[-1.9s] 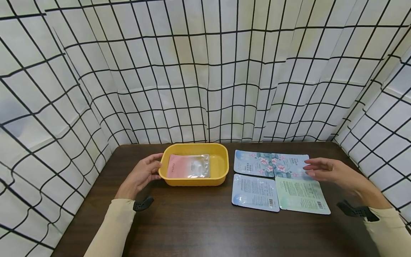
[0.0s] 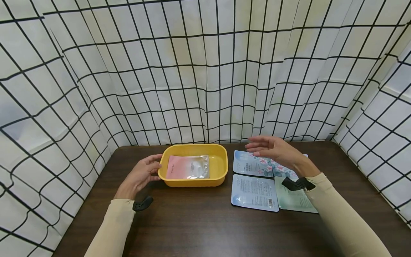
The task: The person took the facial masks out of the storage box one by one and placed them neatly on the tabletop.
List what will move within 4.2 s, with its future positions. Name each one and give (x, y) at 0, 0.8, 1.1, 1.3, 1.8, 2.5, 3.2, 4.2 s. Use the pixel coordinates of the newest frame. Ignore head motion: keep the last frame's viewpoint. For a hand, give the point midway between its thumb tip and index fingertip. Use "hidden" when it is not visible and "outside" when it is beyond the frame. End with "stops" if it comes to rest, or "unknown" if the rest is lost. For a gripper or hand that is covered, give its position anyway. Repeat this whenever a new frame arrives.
right hand: (243, 147) (216, 145) (208, 145) (204, 145) (194, 146) (189, 150) (187, 153) (190, 160)

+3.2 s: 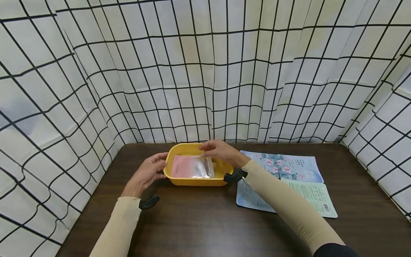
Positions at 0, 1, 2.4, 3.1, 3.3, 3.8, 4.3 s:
pink and silver facial mask packet: (193, 167) (193, 168) (197, 158) (215, 152) (220, 152) (230, 166) (246, 185)
right hand: (193, 152) (195, 159) (198, 146) (216, 140) (221, 141) (233, 154) (248, 171)

